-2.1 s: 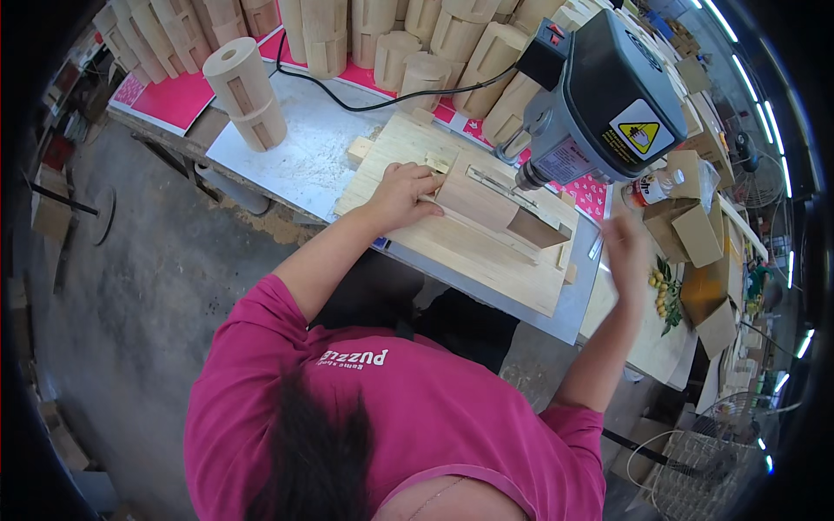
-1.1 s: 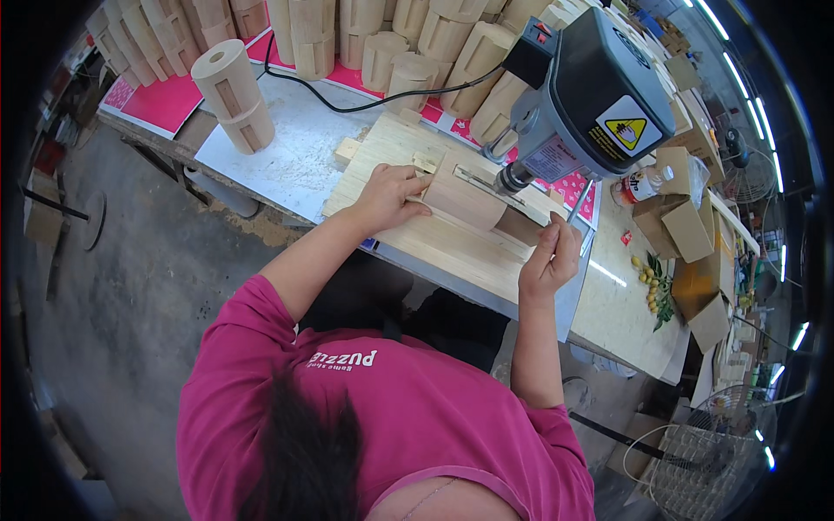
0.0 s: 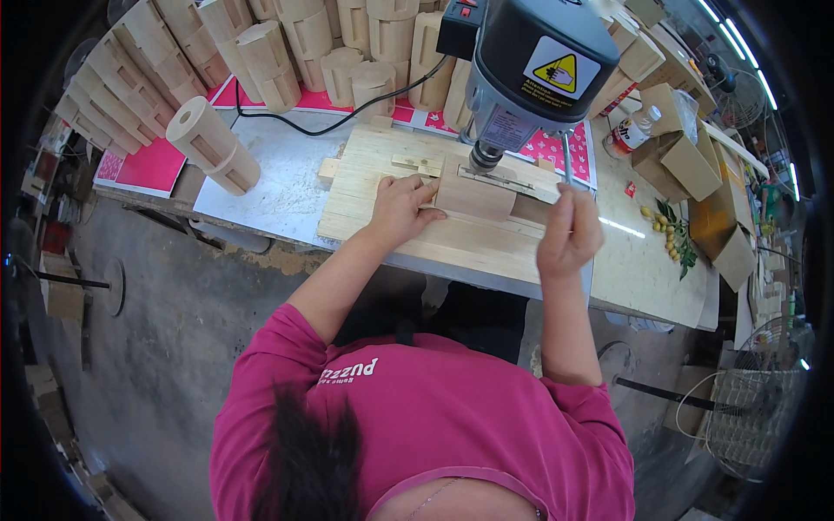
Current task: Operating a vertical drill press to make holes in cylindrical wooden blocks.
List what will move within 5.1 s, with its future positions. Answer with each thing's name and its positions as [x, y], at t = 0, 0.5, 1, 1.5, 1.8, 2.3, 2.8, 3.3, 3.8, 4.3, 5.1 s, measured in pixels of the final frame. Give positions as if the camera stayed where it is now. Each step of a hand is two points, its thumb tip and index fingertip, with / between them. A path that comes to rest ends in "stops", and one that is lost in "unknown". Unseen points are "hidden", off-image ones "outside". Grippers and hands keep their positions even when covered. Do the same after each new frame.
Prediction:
slotted cylindrical wooden block: [476, 193] [476, 188] [477, 189] [477, 189] [477, 189] [477, 189] [477, 189] [477, 189] [467, 202] [429, 247] [244, 261]
slotted cylindrical wooden block: [201, 133] [201, 133] [201, 133] [204, 129] [163, 142] [152, 249] [189, 129] [198, 136] stops
wooden drilling jig with guide arm: [521, 208] [522, 207] [527, 208] [527, 208] [527, 208] [527, 208] [527, 208] [521, 207] [511, 221] [481, 263] [371, 294]
drill press feed lever with red knob: [568, 176] [599, 142] [622, 71] stops
left hand: [441, 219]/[439, 187] [438, 214]/[438, 182] [381, 174]/[363, 140] [229, 125]/[173, 137] [135, 174]/[165, 120] [124, 223]/[173, 126] [211, 134]/[164, 118] [218, 140]/[175, 131] [412, 239]/[388, 183] [396, 280]/[388, 241] [200, 251]/[210, 246]
right hand: [560, 192]/[554, 190] [601, 130]/[599, 131] [614, 117]/[611, 102] [541, 215]/[560, 185] [545, 217]/[562, 189] [544, 219]/[559, 189] [544, 219]/[559, 191] [539, 216]/[555, 191] [534, 224]/[537, 209] [512, 251]/[513, 237] [436, 296]/[427, 276]

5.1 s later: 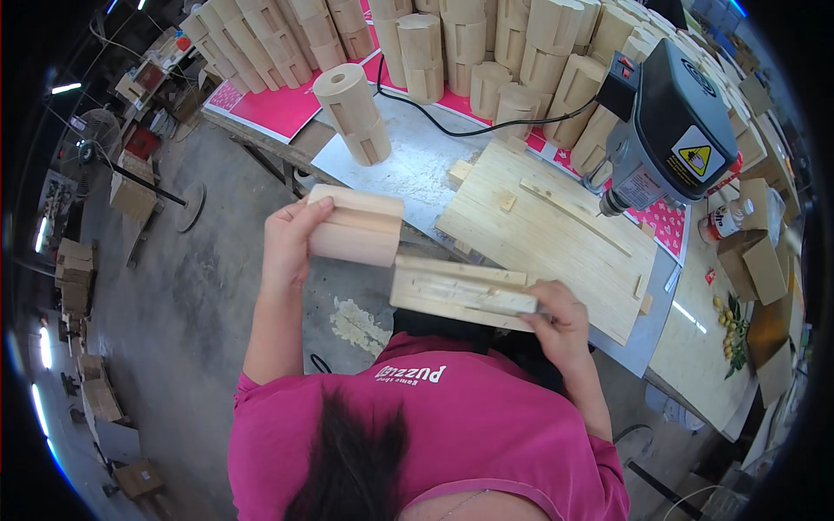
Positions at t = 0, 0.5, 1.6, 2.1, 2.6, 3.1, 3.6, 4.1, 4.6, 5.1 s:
slotted cylindrical wooden block: [354, 225] [463, 256] [562, 221] [559, 220] [561, 218] [562, 218] [584, 234] stops
wooden drilling jig with guide arm: [476, 294] [532, 292] [600, 248] [597, 249] [597, 248] [599, 248] [619, 262] stops
drill press feed lever with red knob: [734, 164] [734, 164] [734, 164] [731, 158] [685, 234] [674, 242] [729, 167] [658, 249] [719, 192] [732, 160]
left hand: [322, 200]/[330, 199] [439, 219]/[446, 232] [529, 240]/[536, 204] [525, 239]/[535, 207] [524, 239]/[533, 209] [527, 238]/[534, 208] [551, 248]/[554, 220] [548, 251]/[555, 218] [543, 246]/[550, 215] [547, 249]/[551, 225]
right hand: [527, 316]/[526, 295] [573, 308]/[581, 293] [611, 258]/[629, 243] [732, 137]/[721, 137] [678, 250]/[673, 252] [660, 257]/[656, 253] [731, 135]/[723, 151] [636, 262]/[638, 256] [721, 162]/[720, 167] [629, 268]/[638, 247]

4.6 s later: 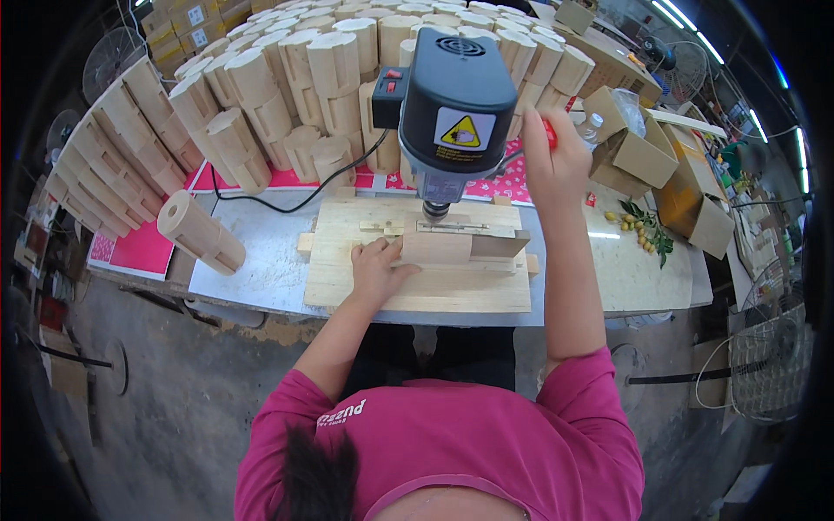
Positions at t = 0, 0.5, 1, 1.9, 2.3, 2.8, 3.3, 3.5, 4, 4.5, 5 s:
slotted cylindrical wooden block: [437, 242] [439, 244] [332, 281] [441, 269] [433, 240] [420, 240] [418, 240] [417, 240] [418, 241] [442, 240] [441, 241]
wooden drilling jig with guide arm: [481, 247] [482, 250] [447, 319] [485, 283] [477, 249] [463, 247] [464, 248] [463, 248] [463, 248] [486, 248] [484, 248]
drill press feed lever with red knob: [532, 143] [533, 106] [533, 106] [533, 106] [533, 106] [533, 106] [528, 99] [532, 166] [503, 217] [529, 107] [511, 213]
left hand: [413, 271]/[406, 241] [417, 272]/[410, 250] [302, 263]/[300, 281] [417, 313]/[405, 268] [410, 270]/[397, 238] [392, 270]/[389, 239] [392, 270]/[386, 242] [392, 271]/[386, 243] [392, 271]/[388, 247] [417, 267]/[410, 248] [416, 270]/[409, 248]
right hand: [525, 113]/[529, 117] [500, 248]/[499, 226] [491, 310]/[489, 293] [501, 283]/[507, 266] [490, 247]/[499, 226] [480, 246]/[489, 211] [527, 81]/[523, 84] [537, 141]/[545, 160] [489, 239]/[487, 232] [523, 72]/[528, 91] [507, 229]/[505, 236]

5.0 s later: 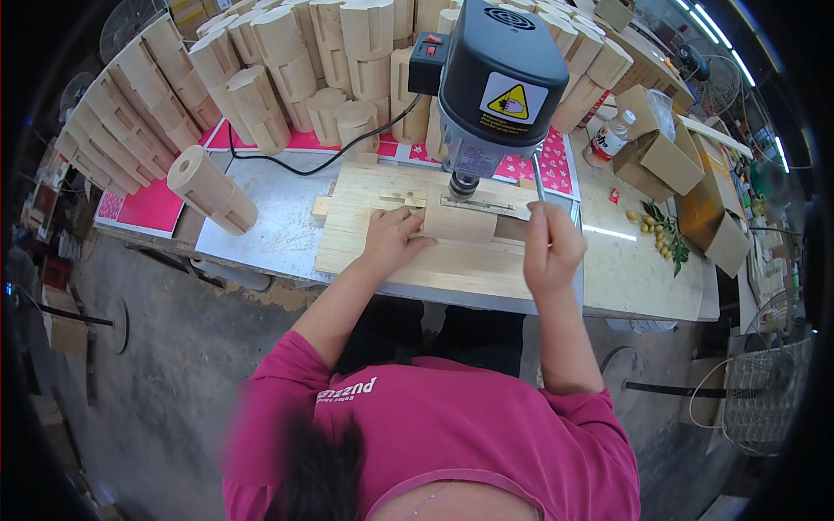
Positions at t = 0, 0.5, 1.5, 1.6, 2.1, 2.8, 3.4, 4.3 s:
slotted cylindrical wooden block: [460, 216] [460, 215] [196, 232] [157, 193] [171, 145] stops
wooden drilling jig with guide arm: [504, 228] [504, 228] [436, 292] [425, 307] [432, 320] [444, 310] [447, 317] [443, 324]
drill press feed lever with red knob: [541, 193] [565, 161] [575, 85] stops
left hand: [432, 244]/[427, 221] [430, 242]/[427, 220] [191, 252]/[171, 227] [162, 199]/[143, 182] [176, 132]/[155, 129] [334, 112]/[307, 90] [375, 128]/[340, 104] [371, 123]/[337, 106]
right hand: [534, 209]/[532, 216] [562, 148]/[565, 144] [482, 281]/[485, 271] [468, 291]/[471, 282] [466, 309]/[470, 297] [480, 299]/[485, 290] [476, 309]/[481, 300] [470, 316]/[476, 306]

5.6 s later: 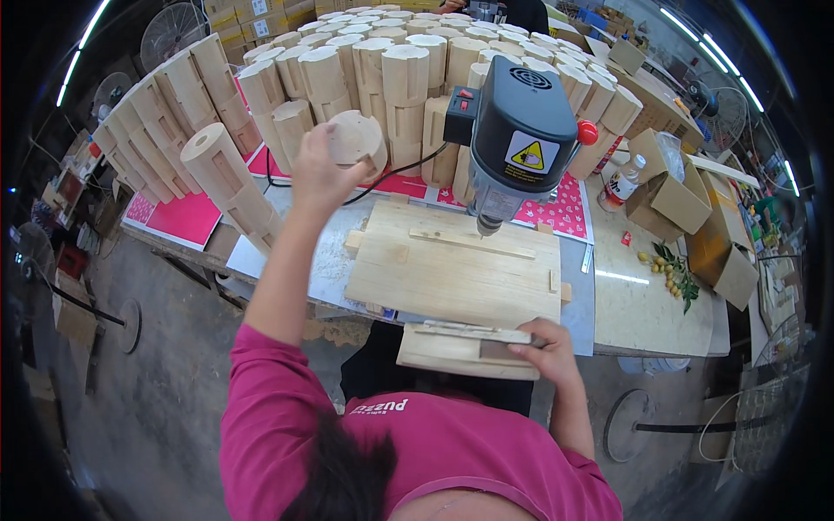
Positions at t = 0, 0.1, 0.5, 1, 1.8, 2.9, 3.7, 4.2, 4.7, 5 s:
slotted cylindrical wooden block: [357, 145] [348, 168] [381, 301] [406, 285] [407, 285] [431, 279] [458, 253] stops
wooden drilling jig with guide arm: [478, 348] [487, 336] [480, 299] [492, 296] [507, 292] [491, 288] [500, 265] stops
drill press feed lever with red knob: [584, 138] [584, 138] [584, 138] [584, 138] [584, 138] [584, 138] [584, 138] [584, 138] [587, 137] [572, 205]
left hand: [362, 161]/[333, 123] [349, 179]/[330, 139] [397, 287]/[407, 266] [426, 279]/[443, 265] [431, 275]/[440, 254] [419, 299]/[401, 245] [449, 277]/[428, 226] [451, 278]/[427, 218] stops
right hand: [510, 348]/[515, 336] [526, 340]/[530, 325] [519, 300]/[522, 285] [523, 298]/[525, 285] [420, 309]/[432, 255] [519, 289]/[527, 269] [515, 270]/[536, 247] [514, 269]/[537, 241] [582, 113]/[579, 123] [577, 194]/[581, 206]

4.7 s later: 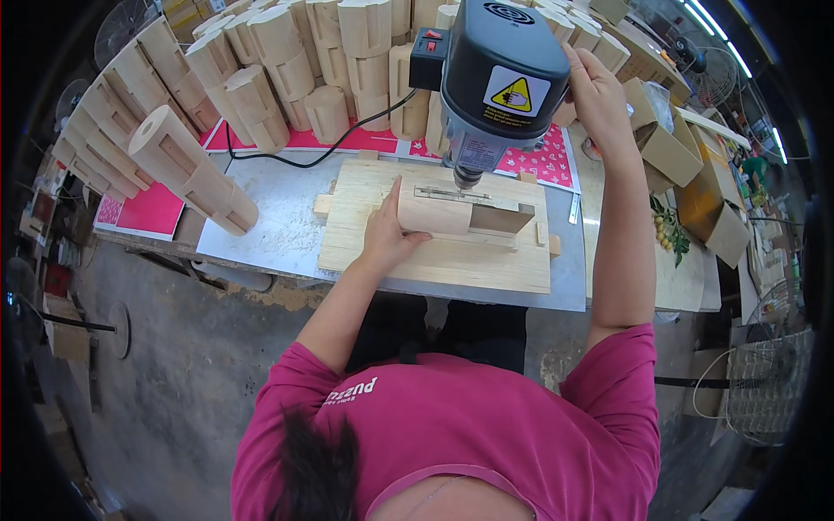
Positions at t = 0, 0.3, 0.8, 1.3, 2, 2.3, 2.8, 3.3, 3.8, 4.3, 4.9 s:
slotted cylindrical wooden block: [435, 207] [432, 207] [435, 207] [462, 212] [462, 210] [461, 210] [462, 212] [435, 256] [333, 267] [388, 266] [460, 221]
wooden drilling jig with guide arm: [482, 219] [478, 220] [481, 218] [506, 223] [504, 221] [504, 222] [507, 222] [483, 276] [443, 322] [459, 280] [505, 235]
drill press feed lever with red knob: [573, 78] [561, 155] [529, 190] [571, 78] [534, 194] [537, 192] [575, 78] stops
left hand: [427, 237]/[397, 175] [425, 237]/[395, 175] [426, 237]/[396, 174] [449, 239]/[422, 178] [452, 240]/[421, 177] [451, 240]/[422, 177] [436, 240]/[416, 187] [402, 272]/[388, 253] [295, 237]/[299, 254] [349, 239]/[349, 257] [437, 253]/[426, 212]
right hand: [566, 54]/[561, 65] [564, 142]/[569, 155] [514, 210]/[513, 201] [564, 48]/[561, 64] [519, 208]/[519, 205] [526, 200]/[528, 198] [547, 127]/[551, 108] [522, 257]/[520, 247] [485, 310]/[487, 295] [517, 278]/[517, 263] [522, 238]/[537, 221]

